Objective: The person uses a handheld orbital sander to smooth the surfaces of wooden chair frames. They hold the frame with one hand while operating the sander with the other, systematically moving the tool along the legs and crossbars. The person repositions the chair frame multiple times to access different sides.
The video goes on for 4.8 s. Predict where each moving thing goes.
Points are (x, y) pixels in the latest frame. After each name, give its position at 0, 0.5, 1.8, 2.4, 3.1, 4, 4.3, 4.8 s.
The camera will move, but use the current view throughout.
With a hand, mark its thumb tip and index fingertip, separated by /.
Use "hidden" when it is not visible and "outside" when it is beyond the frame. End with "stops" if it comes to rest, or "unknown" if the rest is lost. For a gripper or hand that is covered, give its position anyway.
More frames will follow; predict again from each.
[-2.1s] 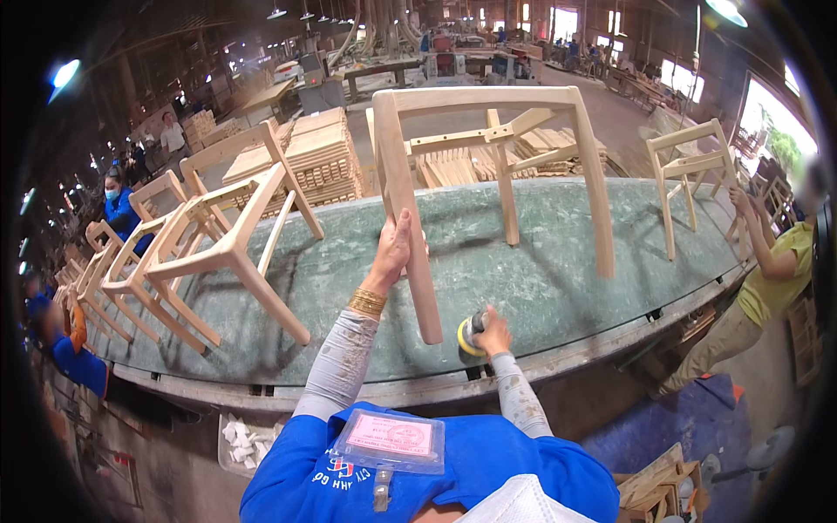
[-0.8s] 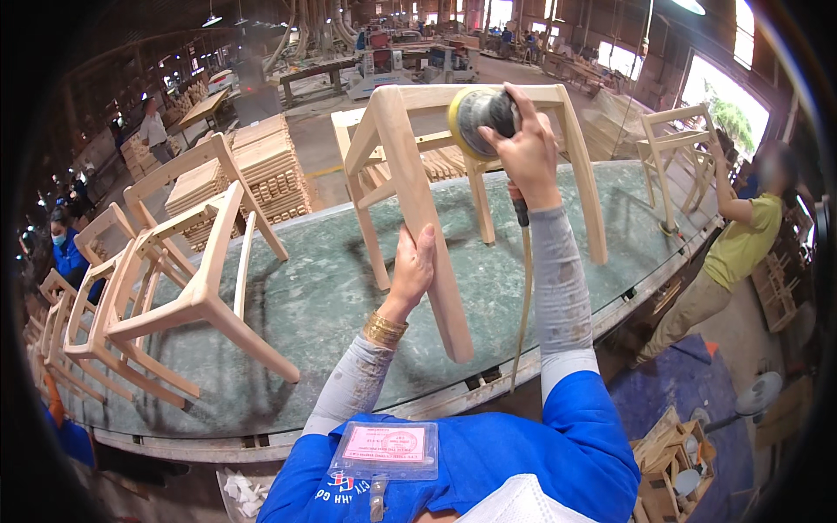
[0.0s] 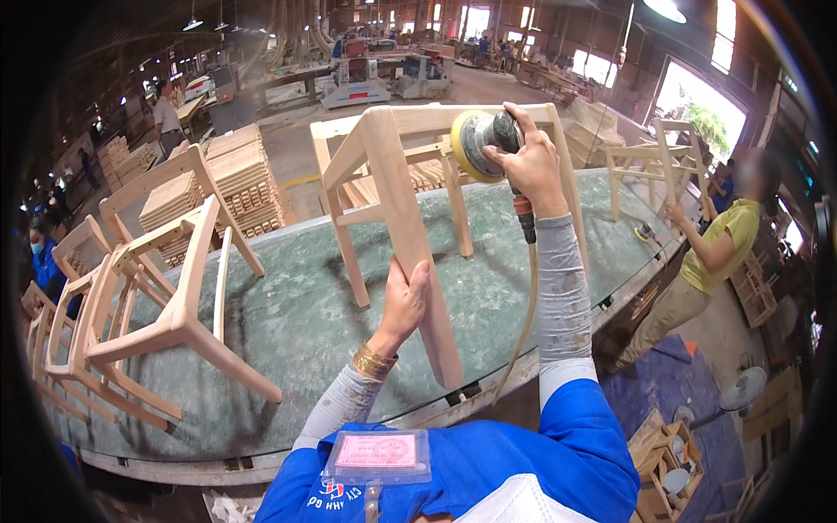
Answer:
orbital sander with yellow pad: (487, 143) (506, 146) (498, 128) (454, 148) (507, 139) (538, 154) (543, 140) (470, 308)
light wooden chair frame: (432, 190) (433, 190) (433, 195) (430, 194) (440, 193) (476, 170) (479, 169) (486, 165)
left hand: (425, 262)/(418, 250) (430, 266)/(420, 254) (437, 276)/(427, 265) (432, 265)/(424, 257) (435, 267)/(427, 254) (427, 273)/(420, 270) (427, 277)/(419, 274) (420, 264)/(417, 259)
right hand: (488, 149)/(508, 105) (505, 152)/(527, 108) (498, 137)/(531, 101) (450, 168)/(490, 133) (501, 146)/(543, 123) (518, 167)/(557, 139) (522, 159)/(561, 132) (467, 306)/(477, 275)

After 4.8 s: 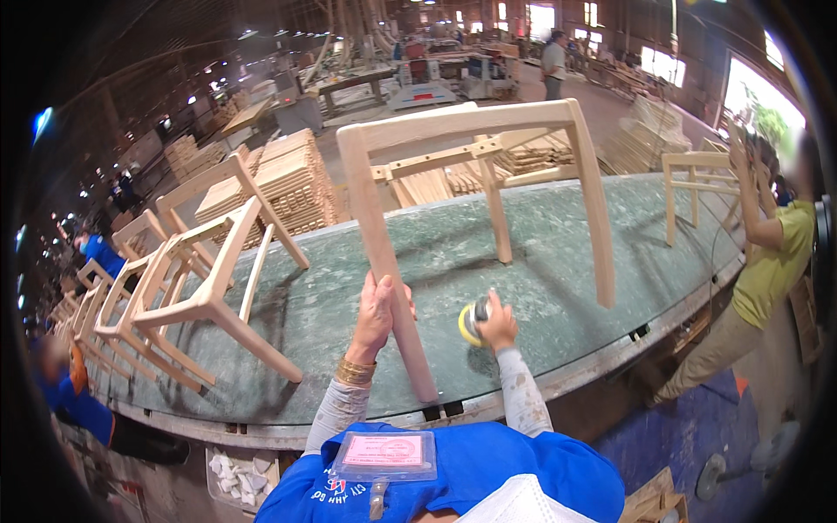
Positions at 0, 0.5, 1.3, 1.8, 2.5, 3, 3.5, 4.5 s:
orbital sander with yellow pad: (476, 322) (473, 355) stops
light wooden chair frame: (464, 177) (447, 181) (429, 198) (419, 215) (449, 204) (392, 190) (407, 189) (399, 177)
left hand: (386, 276)/(394, 271) (381, 273)/(390, 269) (385, 286)/(398, 280) (370, 268)/(372, 270) (365, 219)/(392, 231) (277, 225)/(294, 239) (267, 202)/(279, 219) (262, 203)/(270, 206)
right hand: (477, 319)/(492, 289) (445, 231)/(455, 201) (384, 270)/(407, 233) (392, 308)/(425, 280) (512, 299)/(542, 289) (543, 209)/(524, 217) (523, 267)/(504, 266) (519, 246)/(493, 259)

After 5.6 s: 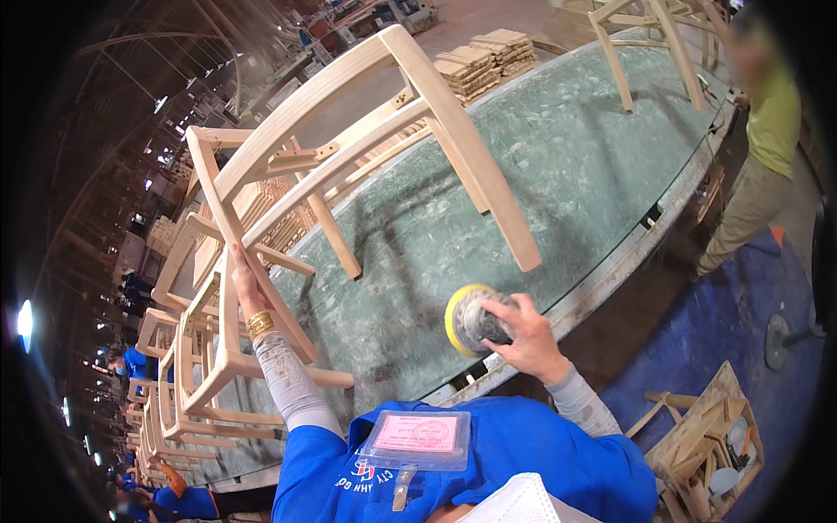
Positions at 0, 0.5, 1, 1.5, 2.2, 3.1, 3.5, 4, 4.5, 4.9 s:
orbital sander with yellow pad: (480, 320) (477, 132) (508, 165) (506, 168) (503, 140) (450, 84) (478, 88) (512, 178) (537, 337) (483, 320)
light wooden chair frame: (343, 150) (347, 153) (343, 157) (346, 152) (348, 153) (356, 165) (354, 166) (352, 160) (343, 146) (336, 146)
left hand: (234, 249)/(245, 247) (234, 250)/(258, 259) (235, 260)/(260, 270) (235, 260)/(260, 268) (236, 264)/(262, 272) (247, 269)/(269, 269) (247, 272)/(269, 273) (244, 269)/(267, 272) (235, 257)/(259, 266) (232, 258)/(257, 265)
right hand: (491, 338)/(490, 299) (491, 158)/(498, 103) (512, 169)/(522, 116) (514, 187)/(523, 135) (514, 156)/(520, 100) (458, 91)/(449, 33) (483, 92)/(485, 33) (528, 200)/(534, 150) (535, 351)/(548, 319) (480, 331)/(482, 303)

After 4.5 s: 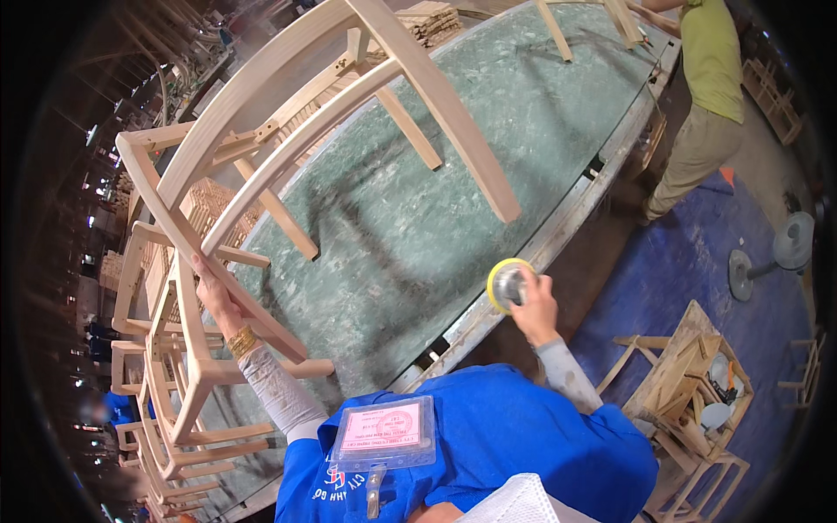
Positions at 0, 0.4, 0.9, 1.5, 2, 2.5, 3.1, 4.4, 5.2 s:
orbital sander with yellow pad: (511, 286) (454, 279) (461, 277) (461, 277) (461, 277) (461, 277) (461, 277) (465, 282) (204, 458)
light wooden chair frame: (290, 124) (283, 125) (301, 165) (448, 55) (453, 58) (433, 75) stops
left hand: (193, 255)/(219, 261) (191, 255)/(217, 260) (210, 289)/(233, 284) (347, 113)/(331, 104) (313, 235)/(308, 229) (396, 380)/(389, 373) (331, 453)/(330, 454) (325, 370)/(293, 371) (196, 455)/(183, 460)
right hand: (512, 301)/(520, 267) (453, 290)/(450, 262) (458, 148)/(461, 139) (466, 172)/(489, 167) (433, 172)/(454, 164) (420, 262)/(427, 236) (248, 306)/(255, 312) (471, 274)/(464, 235) (248, 430)/(209, 423)

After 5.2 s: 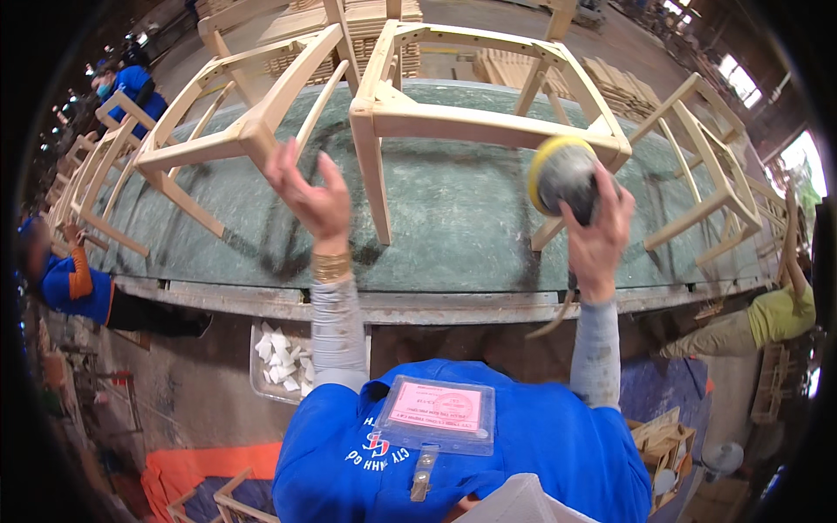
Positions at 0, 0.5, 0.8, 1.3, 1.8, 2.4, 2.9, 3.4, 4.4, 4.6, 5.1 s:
orbital sander with yellow pad: (566, 179) (523, 133) (532, 127) (556, 143) (534, 137) (409, 115) (413, 112) (420, 120) (418, 116) (416, 123) (408, 124)
left hand: (325, 152)/(294, 135) (261, 108)/(248, 98) (262, 106)/(254, 108) (264, 108)/(256, 109) (265, 109)/(255, 110) (267, 108)/(260, 112) (273, 109)/(262, 112) (274, 109)/(264, 110) stops
right hand: (571, 207)/(599, 167) (544, 164)/(564, 116) (554, 153)/(577, 106) (556, 166)/(603, 147) (533, 159)/(583, 145) (454, 151)/(463, 104) (459, 144)/(472, 92) (460, 153)/(479, 100) (462, 148)/(475, 96) (457, 158)/(470, 113) (447, 159)/(456, 116)

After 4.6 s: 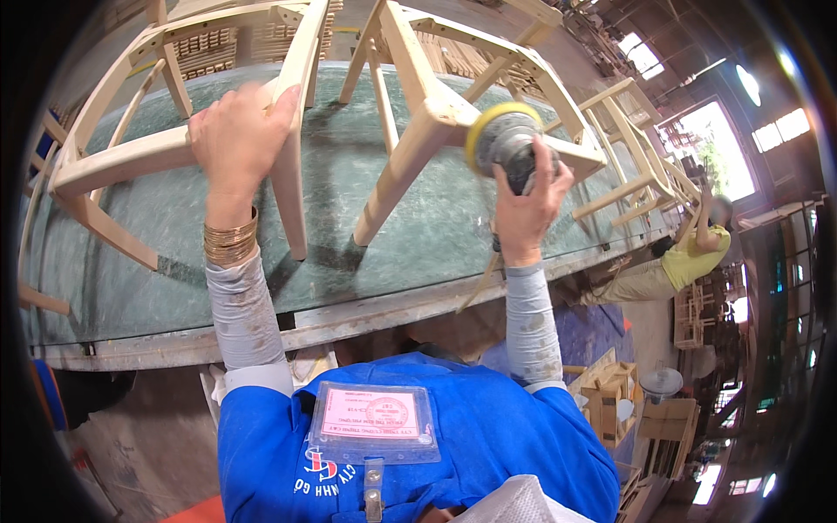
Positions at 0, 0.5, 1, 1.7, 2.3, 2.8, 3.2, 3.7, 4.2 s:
orbital sander with yellow pad: (507, 144) (507, 146) (532, 150) (524, 146) (524, 132) (451, 72) (432, 83) (444, 80) (524, 64)
left hand: (294, 91)/(258, 93) (297, 92)/(263, 93) (294, 91)/(259, 92) (291, 92)/(257, 92) (290, 92)/(255, 92) (296, 89)/(259, 89) (296, 91)/(259, 91) (279, 84)/(243, 66) (261, 222)/(263, 199)
right hand: (502, 171)/(541, 139) (494, 171)/(534, 141) (512, 172)/(553, 151) (499, 165)/(545, 151) (518, 147)/(560, 111) (465, 82)/(454, 30) (451, 82)/(431, 32) (456, 85)/(442, 33) (523, 77)/(535, 32)

